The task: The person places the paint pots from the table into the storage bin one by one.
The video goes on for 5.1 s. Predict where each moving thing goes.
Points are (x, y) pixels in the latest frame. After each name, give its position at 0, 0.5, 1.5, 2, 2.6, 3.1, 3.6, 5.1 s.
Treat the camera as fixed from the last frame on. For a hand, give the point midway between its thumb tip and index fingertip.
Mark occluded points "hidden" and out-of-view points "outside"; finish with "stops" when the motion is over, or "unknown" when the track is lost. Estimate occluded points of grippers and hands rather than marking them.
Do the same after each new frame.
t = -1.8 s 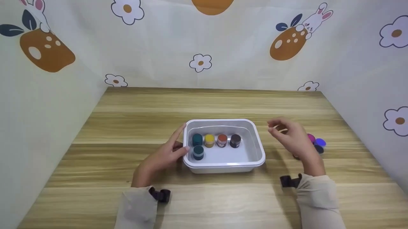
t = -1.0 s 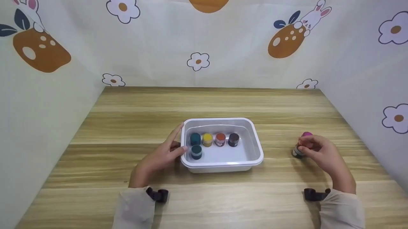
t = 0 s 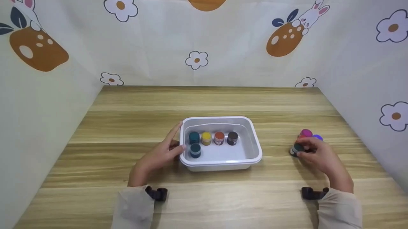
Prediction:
dark green paint pot: (296, 149) (296, 149) (269, 127) (229, 135) (210, 145) stops
right hand: (295, 150) (295, 149) (267, 127) (226, 137) (207, 148) (206, 150) (205, 146) (302, 141)

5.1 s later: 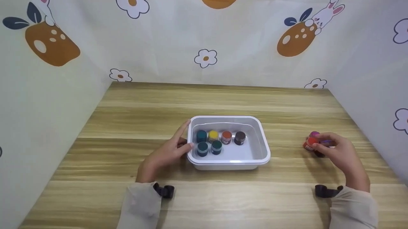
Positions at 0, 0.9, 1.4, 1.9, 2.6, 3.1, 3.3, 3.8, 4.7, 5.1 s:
black paint pot: (319, 153) (323, 150) (323, 150) (325, 144) (300, 130) (263, 125) (249, 129) (232, 140) (229, 146) (230, 147)
right hand: (311, 143) (318, 150) (319, 150) (320, 145) (297, 130) (260, 127) (245, 131) (228, 143) (225, 148) (231, 141)

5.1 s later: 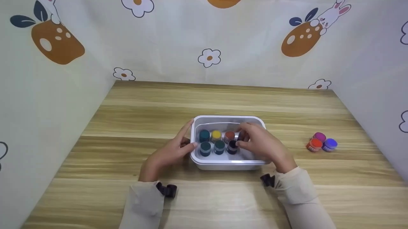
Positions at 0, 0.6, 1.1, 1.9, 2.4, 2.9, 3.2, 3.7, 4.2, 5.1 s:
blue paint pot: (330, 145) (330, 145) (330, 145) (330, 145) (331, 144) (334, 141) (325, 136) (280, 130) (251, 135) (244, 148)
right hand: (234, 141) (286, 129) (307, 132) (329, 142) (327, 145) (328, 142) (319, 137) (277, 132) (249, 138) (242, 151)

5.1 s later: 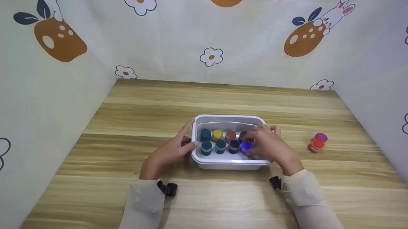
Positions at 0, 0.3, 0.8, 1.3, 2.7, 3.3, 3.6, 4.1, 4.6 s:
bright red paint pot: (316, 146) (316, 146) (316, 146) (316, 146) (309, 138) (288, 133) (269, 132) (226, 144) (213, 151)
right hand: (243, 150) (242, 149) (274, 129) (317, 135) (304, 139) (283, 134) (264, 135) (222, 146) (208, 154)

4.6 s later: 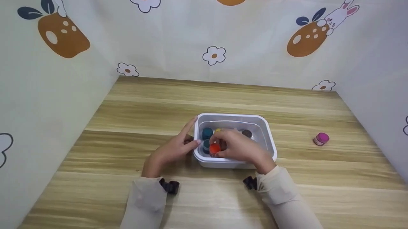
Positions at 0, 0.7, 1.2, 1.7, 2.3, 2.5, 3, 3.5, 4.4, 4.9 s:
magenta paint pot: (321, 139) (321, 139) (321, 139) (321, 139) (321, 139) (321, 139) (322, 138) (323, 137) (288, 122) (241, 133)
right hand: (211, 153) (206, 154) (206, 154) (248, 127) (315, 127) (319, 131) (317, 137) (318, 137) (282, 123) (237, 135)

